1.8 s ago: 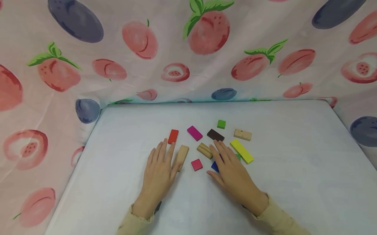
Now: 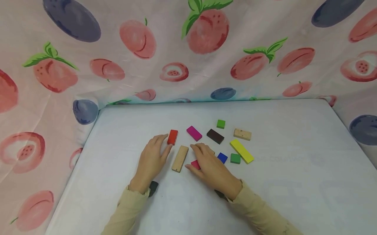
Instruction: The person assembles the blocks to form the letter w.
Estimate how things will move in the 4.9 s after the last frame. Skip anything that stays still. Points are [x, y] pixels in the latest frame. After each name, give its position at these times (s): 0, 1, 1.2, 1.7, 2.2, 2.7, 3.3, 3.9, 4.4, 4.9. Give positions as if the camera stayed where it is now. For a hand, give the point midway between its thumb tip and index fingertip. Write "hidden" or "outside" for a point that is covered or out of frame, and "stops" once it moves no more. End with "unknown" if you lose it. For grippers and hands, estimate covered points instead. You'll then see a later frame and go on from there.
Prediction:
left hand: [171, 141] [172, 135] [172, 135] [173, 134] [173, 135] [173, 135] [174, 135] [171, 134] stops
right hand: [189, 157] [183, 156] [182, 156] stops

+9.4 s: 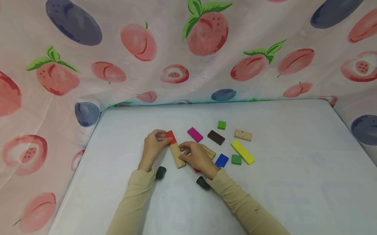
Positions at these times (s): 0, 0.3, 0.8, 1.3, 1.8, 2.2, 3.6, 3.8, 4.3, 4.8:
left hand: [170, 136] [169, 135] [169, 136] [171, 140] [174, 143] [177, 148] [180, 153] stops
right hand: [180, 152] [180, 152] [180, 154] [186, 158] [190, 162] [192, 166] stops

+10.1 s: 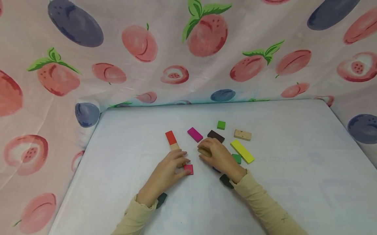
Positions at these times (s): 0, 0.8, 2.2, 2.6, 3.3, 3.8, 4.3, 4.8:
striped wooden block: [204, 151] [205, 151] [205, 154] [203, 154] [199, 154] [197, 155] stops

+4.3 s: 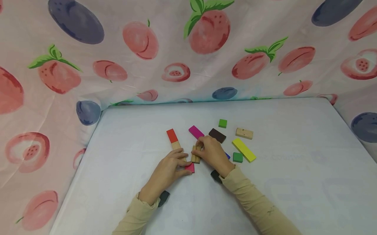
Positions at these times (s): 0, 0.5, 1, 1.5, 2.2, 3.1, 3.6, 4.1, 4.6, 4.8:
right hand: [195, 150] [195, 151] [195, 151] [195, 151] [195, 147] [196, 135] [195, 132] stops

